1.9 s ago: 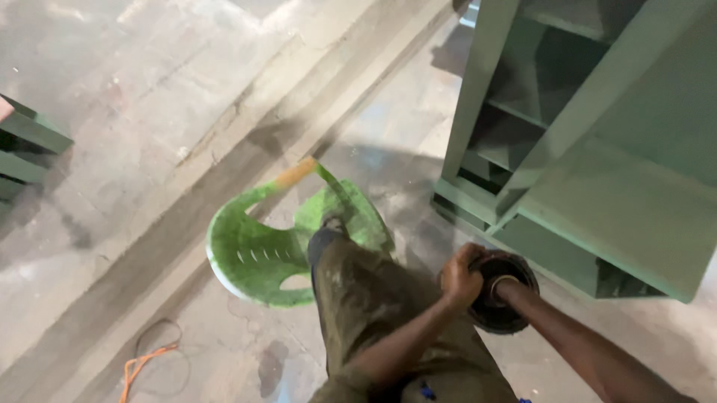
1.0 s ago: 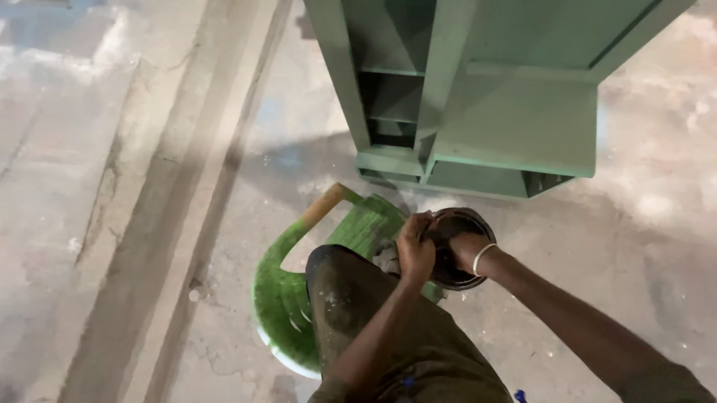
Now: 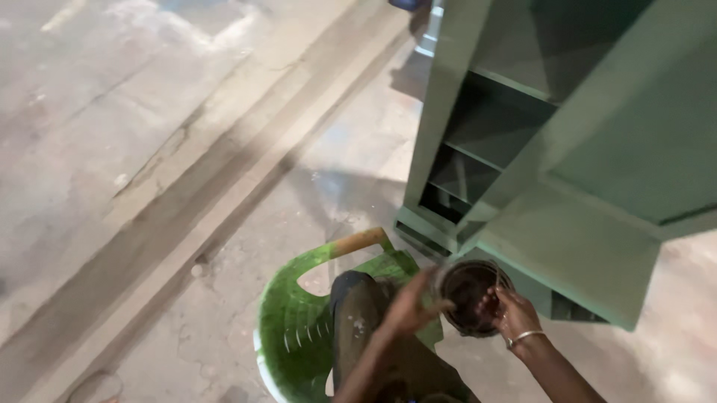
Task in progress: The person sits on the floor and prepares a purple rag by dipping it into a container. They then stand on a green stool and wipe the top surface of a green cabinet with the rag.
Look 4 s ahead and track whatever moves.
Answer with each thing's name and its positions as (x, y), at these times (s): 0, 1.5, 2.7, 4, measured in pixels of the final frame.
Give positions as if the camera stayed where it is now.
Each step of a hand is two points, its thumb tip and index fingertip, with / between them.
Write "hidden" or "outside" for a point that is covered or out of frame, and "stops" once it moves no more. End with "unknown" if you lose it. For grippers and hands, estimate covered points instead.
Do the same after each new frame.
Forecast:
dark round paint can: (474, 297) (495, 302) (494, 322) (451, 169)
green cabinet door frame: (493, 118) (446, 88) (368, 143) outside
left hand: (448, 308)/(433, 267) (507, 87)/(482, 64) (347, 132)/(327, 95) (314, 132)/(310, 128)
right hand: (500, 289)/(491, 295) (510, 295)/(505, 306) (497, 312)/(502, 326) (448, 167)/(463, 173)

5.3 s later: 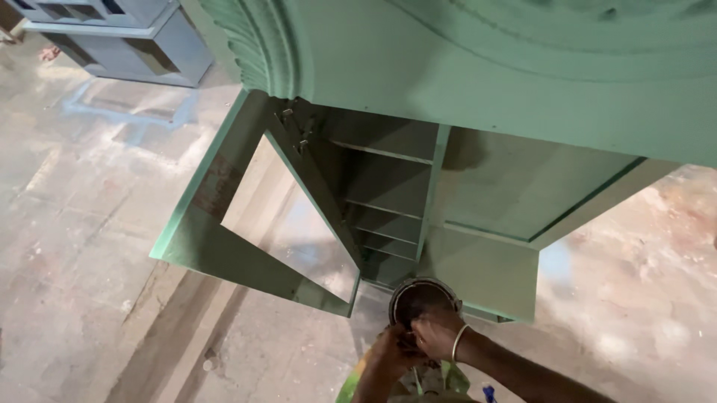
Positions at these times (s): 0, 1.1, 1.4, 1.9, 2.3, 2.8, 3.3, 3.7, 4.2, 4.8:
dark round paint can: (423, 308) (403, 228) (405, 202) (404, 190) (408, 189) (413, 188) stops
purple striped rag: hidden hidden hidden (401, 197) (407, 197) (414, 197) stops
left hand: (417, 332)/(419, 328) (380, 239)/(371, 228) (382, 212)/(386, 207) (386, 200)/(388, 196) (388, 199)/(380, 190) (390, 197)/(383, 189) stops
right hand: (417, 337)/(425, 338) (387, 221)/(395, 231) (382, 203)/(390, 202) (378, 185)/(380, 181) (397, 188)/(401, 186) (398, 182)/(403, 180) (398, 187)/(408, 178) (399, 201)/(406, 183) (402, 179)/(410, 179) (400, 205)/(407, 191)

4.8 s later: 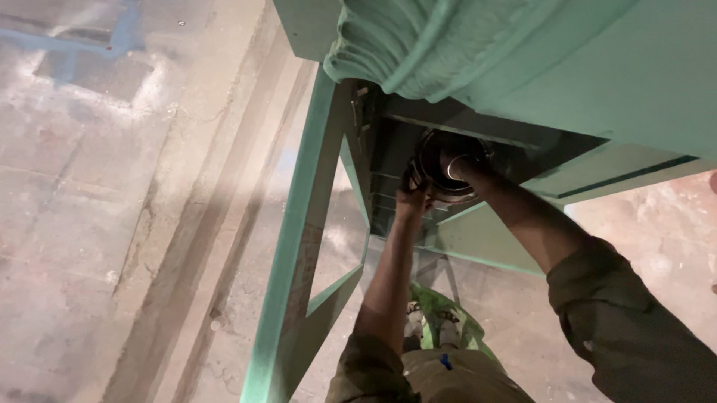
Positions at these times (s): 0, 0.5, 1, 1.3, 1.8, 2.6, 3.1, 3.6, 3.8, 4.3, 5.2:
purple striped rag: (449, 171) (448, 172) (454, 164) (450, 161) (443, 155) (433, 160) (439, 162) (446, 164) (450, 160) (440, 149) hidden
right hand: (431, 177)/(437, 157) (433, 167)/(441, 148) (442, 156)/(446, 150) (444, 179)/(444, 165) (444, 169)/(443, 155) (433, 173)/(431, 145) (438, 166)/(441, 163) (434, 155)/(444, 145) (435, 157)/(441, 150) (434, 162)/(435, 148) (432, 156)/(425, 148)

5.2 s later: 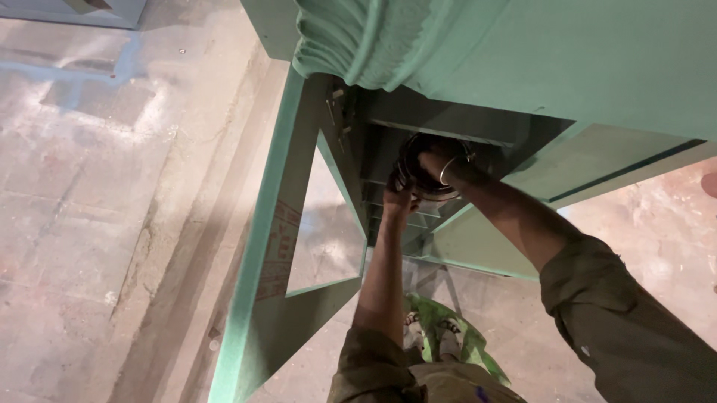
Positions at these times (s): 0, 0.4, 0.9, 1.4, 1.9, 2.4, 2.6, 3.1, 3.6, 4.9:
dark round paint can: (429, 170) (435, 169) (455, 176) (417, 159) stops
purple striped rag: hidden hidden (470, 164) (445, 153) (488, 197) (565, 264) (566, 282) (574, 306) (633, 291) (630, 369)
left hand: (414, 179)/(404, 169) (419, 183)/(412, 167) (437, 175)/(429, 166) (401, 153)/(391, 144) (466, 203)/(468, 194) (544, 264)/(542, 257) (539, 277)/(541, 271) (554, 301)/(554, 291) (471, 252)/(468, 251) (525, 279)/(526, 244)
right hand: (418, 159)/(411, 152) (419, 167)/(412, 158) (455, 156)/(469, 141) (436, 170)/(440, 146) (488, 210)/(496, 177) (567, 277)/(578, 268) (577, 293)/(579, 285) (592, 320)/(600, 313) outside outside

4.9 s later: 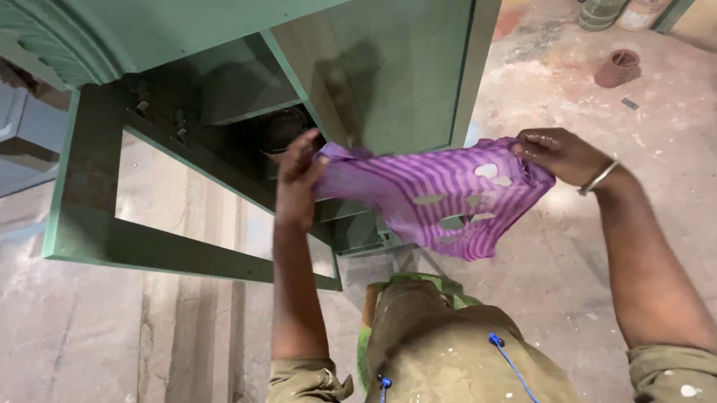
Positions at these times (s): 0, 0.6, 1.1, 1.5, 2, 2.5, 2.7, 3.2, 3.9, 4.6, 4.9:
purple striped rag: (443, 196) (427, 173) (411, 186) (412, 191) (455, 224) (416, 222) (399, 227) (380, 225) (334, 208) (310, 149) (301, 138)
left hand: (326, 160)/(316, 136) (318, 162)/(288, 127) (353, 222)/(354, 205) (361, 206)/(404, 197) (435, 211)/(447, 195) (396, 227)/(398, 224) (396, 223)/(389, 209) (367, 222)/(354, 207) (323, 215)/(322, 207) (302, 173)/(299, 174) (302, 162)/(292, 157)
right hand: (516, 151)/(515, 157) (509, 143)/(511, 106) (428, 159)/(428, 130) (420, 187)/(412, 145) (489, 200)/(447, 213) (434, 196)/(414, 199) (430, 212)/(432, 182) (382, 205)/(375, 204) (341, 201)/(338, 198) (316, 146)/(315, 137) (306, 137)/(295, 126)

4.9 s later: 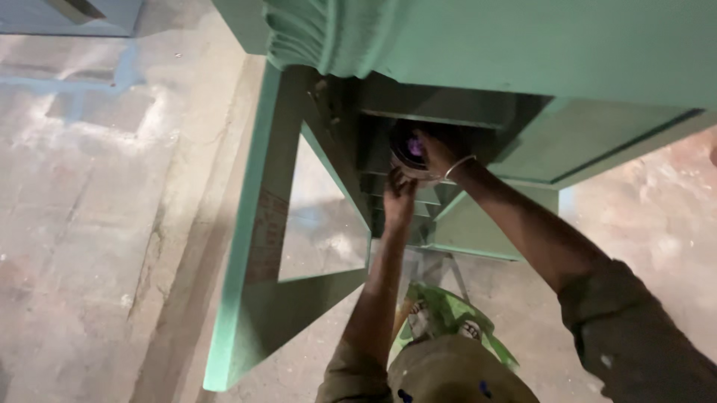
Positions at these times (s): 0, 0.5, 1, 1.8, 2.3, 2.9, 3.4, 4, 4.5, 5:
dark round paint can: (417, 151) (417, 148) (410, 143) (414, 145) (452, 188) stops
purple striped rag: (416, 147) (416, 145) (415, 140) (450, 178) outside outside outside outside outside outside
left hand: (413, 179)/(399, 166) (419, 174)/(403, 158) (419, 173)/(395, 156) (409, 179)/(399, 166) outside outside outside outside outside outside
right hand: (423, 147)/(415, 130) (416, 138)/(408, 128) (414, 151)/(414, 130) (465, 166)/(452, 162) unknown

